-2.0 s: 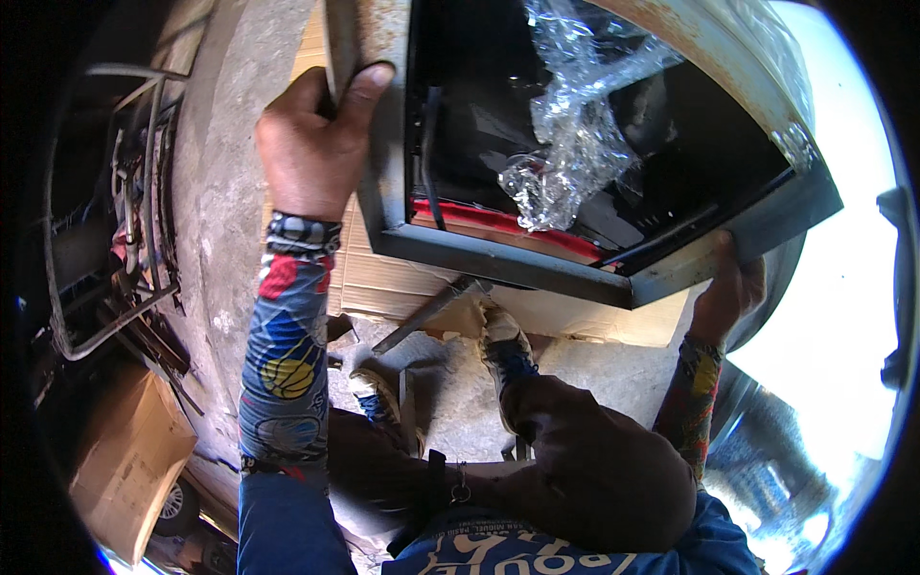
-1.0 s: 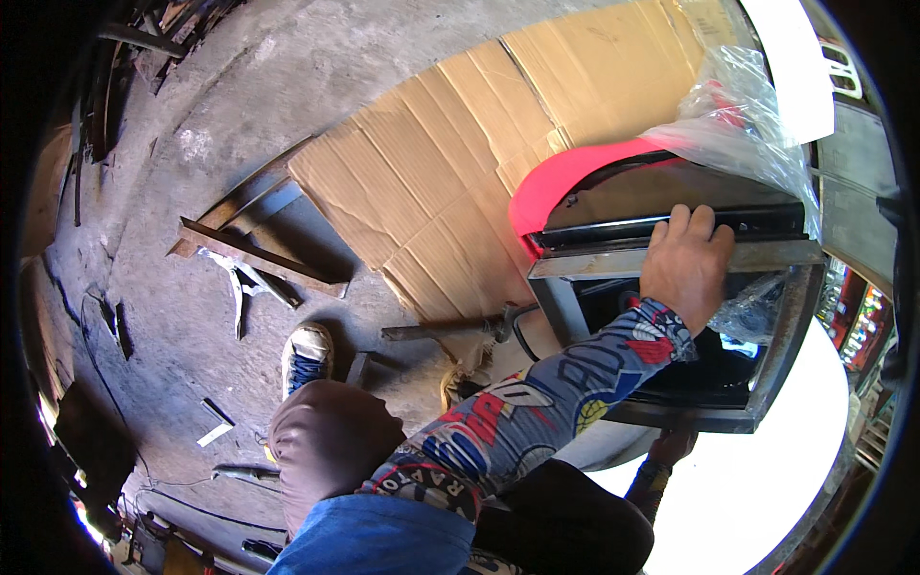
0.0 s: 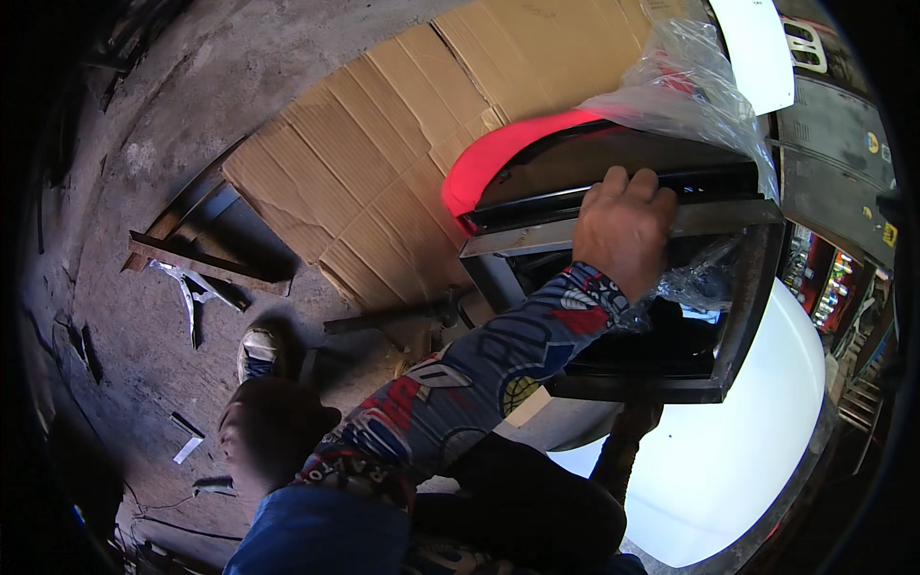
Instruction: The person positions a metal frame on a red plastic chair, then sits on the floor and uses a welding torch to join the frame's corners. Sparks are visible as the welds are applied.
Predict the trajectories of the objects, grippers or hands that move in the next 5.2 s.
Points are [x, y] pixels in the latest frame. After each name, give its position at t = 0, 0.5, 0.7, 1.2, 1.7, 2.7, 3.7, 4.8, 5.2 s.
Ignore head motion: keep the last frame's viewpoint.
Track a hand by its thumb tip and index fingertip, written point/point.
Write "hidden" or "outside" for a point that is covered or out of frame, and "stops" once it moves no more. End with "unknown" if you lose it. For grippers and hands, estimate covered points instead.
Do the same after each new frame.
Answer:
rusty angle-iron metal frame: [632, 302] [628, 297] [636, 284] [651, 294] [639, 307] [641, 298] [639, 297] [641, 300] [648, 291]
left hand: [656, 229]/[660, 215] [652, 230]/[659, 213] [651, 220]/[650, 198] [666, 204]/[640, 189] [639, 177]/[610, 138] [614, 146]/[593, 117] [619, 159]/[612, 135] [633, 195]/[618, 183] [647, 199]/[632, 184]
right hand: [645, 390]/[647, 383] [645, 389]/[647, 381] [635, 391]/[642, 385] [644, 382]/[645, 379] [638, 377]/[644, 376] [634, 373]/[632, 380] [631, 369]/[630, 378] [628, 379]/[635, 378] [634, 381]/[638, 380]

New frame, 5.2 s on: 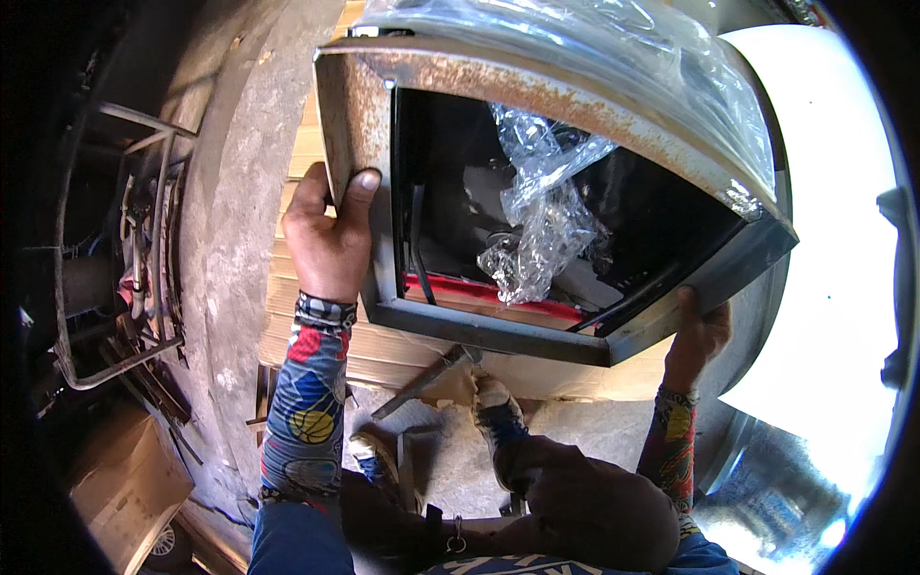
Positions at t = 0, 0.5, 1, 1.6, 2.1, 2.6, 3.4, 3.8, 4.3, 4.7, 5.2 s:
rusty angle-iron metal frame: [543, 204] [540, 199] [341, 284] hidden outside [223, 497] [239, 530] [235, 546] [259, 561] [269, 564] outside
low gray metal stool: hidden hidden hidden hidden [424, 510] [424, 510] [424, 510] [424, 510] [424, 510] [434, 489] [427, 502]
left hand: [372, 173]/[358, 179] [382, 170]/[362, 180] [120, 319]/[151, 310] unknown
right hand: [686, 290]/[694, 283] [689, 288]/[700, 280] [678, 285]/[688, 265] [85, 367]/[100, 283] [166, 574]/[180, 553] [146, 473]/[162, 457] [175, 532]/[177, 521] [178, 551]/[181, 544] [217, 558]/[218, 553] [224, 557]/[227, 556] [212, 566]/[216, 568]

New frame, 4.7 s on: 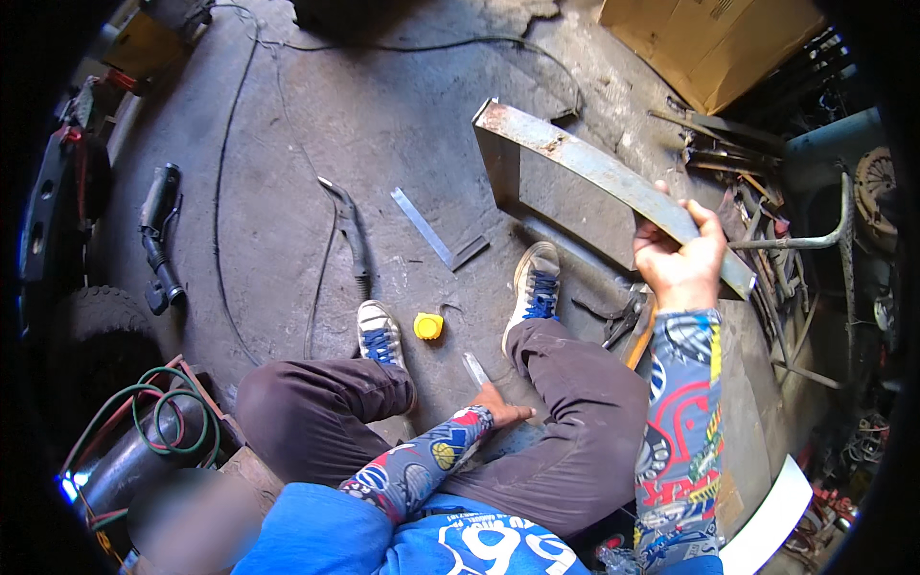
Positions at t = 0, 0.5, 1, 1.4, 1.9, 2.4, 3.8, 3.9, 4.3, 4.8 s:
rusty angle-iron metal frame: [604, 204] [585, 119] [535, 113] [538, 109] [548, 106] [547, 110] [540, 112] [539, 113] [529, 107] [538, 95]
low gray metal stool: [506, 428] [493, 409] [480, 368] stops
left hand: [529, 410]/[485, 393] [495, 371]/[464, 353] [392, 292]/[402, 281] [176, 340]/[184, 319] [192, 346]/[210, 339] [204, 346]/[214, 346] [199, 341]/[216, 339] [198, 341]/[216, 340] [194, 343]/[216, 342] [201, 344]/[217, 349]
right hand: [693, 202]/[686, 199] [706, 151]/[695, 143] [590, 84]/[579, 84] [600, 84]/[579, 95] [616, 75]/[596, 98] [612, 84]/[594, 99] [571, 108]/[574, 101] [570, 110]/[573, 104] [573, 99]/[575, 94] [582, 73]/[581, 68]

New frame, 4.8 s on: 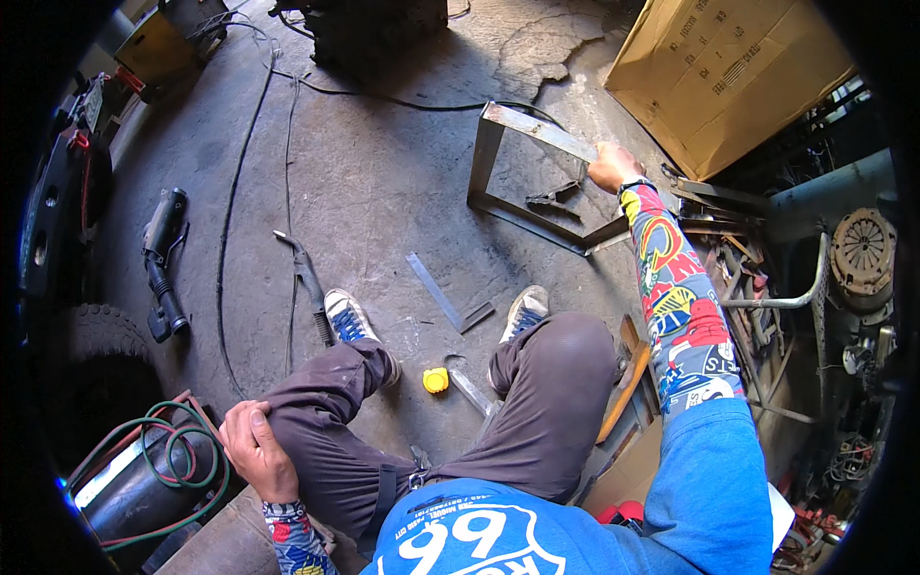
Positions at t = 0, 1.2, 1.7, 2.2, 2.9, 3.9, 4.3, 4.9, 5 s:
rusty angle-iron metal frame: [553, 180] [554, 181] [538, 272] [543, 224] [614, 266] [628, 295] [640, 271] [597, 164] [601, 167]
welding ground clamp with black cable: [555, 200] [555, 200] [555, 200] [555, 200] [555, 200] [192, 280] [191, 297] stops
left hand: [255, 411]/[264, 412] [249, 421]/[261, 423] [259, 418]/[269, 413] [218, 368]/[274, 378] [527, 187]/[518, 185] [209, 259]/[206, 258] [319, 142]/[318, 146] [228, 206]/[218, 211] [259, 133]/[247, 131]
right hand: [595, 164]/[594, 155] [581, 189]/[586, 185] [565, 342]/[559, 314] [580, 245]/[570, 221] [665, 300]/[669, 288] [687, 333]/[691, 327] [668, 311]/[678, 314] [648, 169]/[659, 167] [649, 173]/[661, 166]

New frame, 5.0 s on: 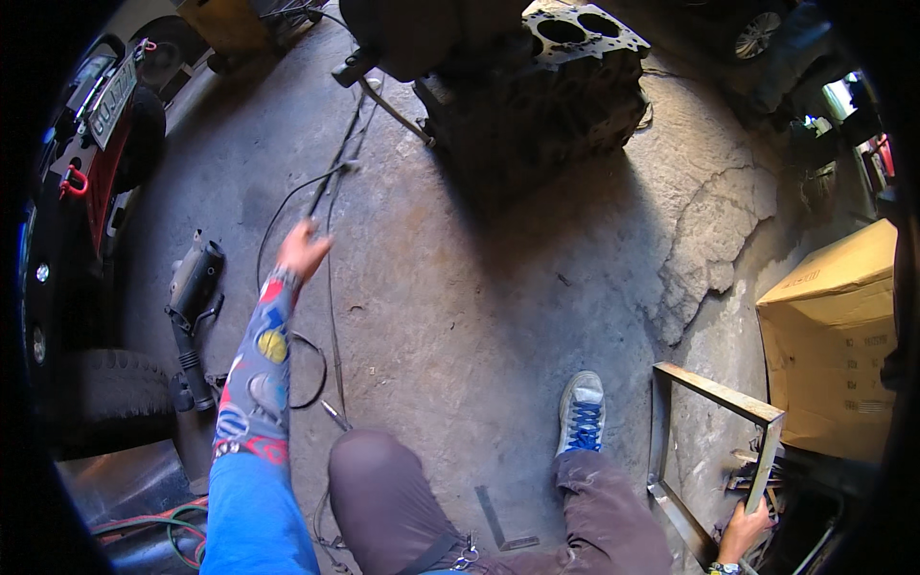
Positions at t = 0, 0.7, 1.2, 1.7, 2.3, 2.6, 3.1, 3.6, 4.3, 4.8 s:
rusty angle-iron metal frame: [710, 463] [709, 459] [710, 457] [715, 450] [712, 479] [709, 463] [687, 469] [652, 511] [580, 505] [559, 498]
bench vise mounted on an engine block: [510, 86] [520, 111] [439, 119] [481, 261] [469, 557] [461, 518] [467, 541] stops
left hand: [329, 245]/[313, 225] [369, 52]/[357, 67] [511, 187]/[503, 250] [518, 464]/[525, 490] outside outside outside outside outside outside
right hand: [741, 503]/[754, 495] [750, 484]/[756, 478] [746, 468]/[750, 466] [742, 469]/[747, 465] [742, 475]/[745, 474] [742, 470]/[750, 461] [737, 474]/[743, 459] [702, 528]/[706, 517] [621, 504]/[622, 494] [590, 492]/[601, 480]

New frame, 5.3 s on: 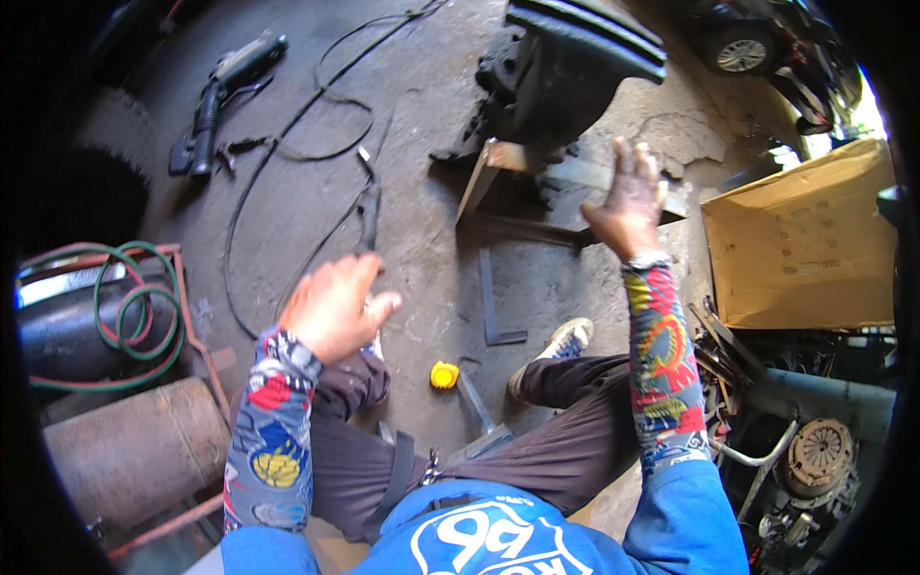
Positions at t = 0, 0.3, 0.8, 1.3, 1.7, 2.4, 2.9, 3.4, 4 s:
welding ground clamp with black cable: [237, 149] [237, 149] [237, 149] [237, 149] [237, 149] [237, 149] [237, 149] [241, 165] [399, 286]
black MIG welding torch: [369, 213] [369, 213] [369, 213] [348, 161] [513, 228] [567, 258] [571, 294] [588, 255] [606, 323]
left hand: [388, 301]/[373, 272] [351, 208]/[347, 214] [373, 254]/[350, 244] [358, 210]/[354, 207] [344, 297]/[368, 289] [314, 394]/[297, 385] [305, 205]/[303, 200] [312, 171]/[301, 179] [249, 195]/[255, 207]
right hand: [594, 199]/[621, 139] [530, 244]/[538, 223] [567, 300]/[576, 268] [519, 298]/[536, 258] [426, 309]/[435, 258] [510, 302]/[522, 292] [501, 338]/[507, 324] [552, 291]/[551, 295] [564, 323]/[560, 332]

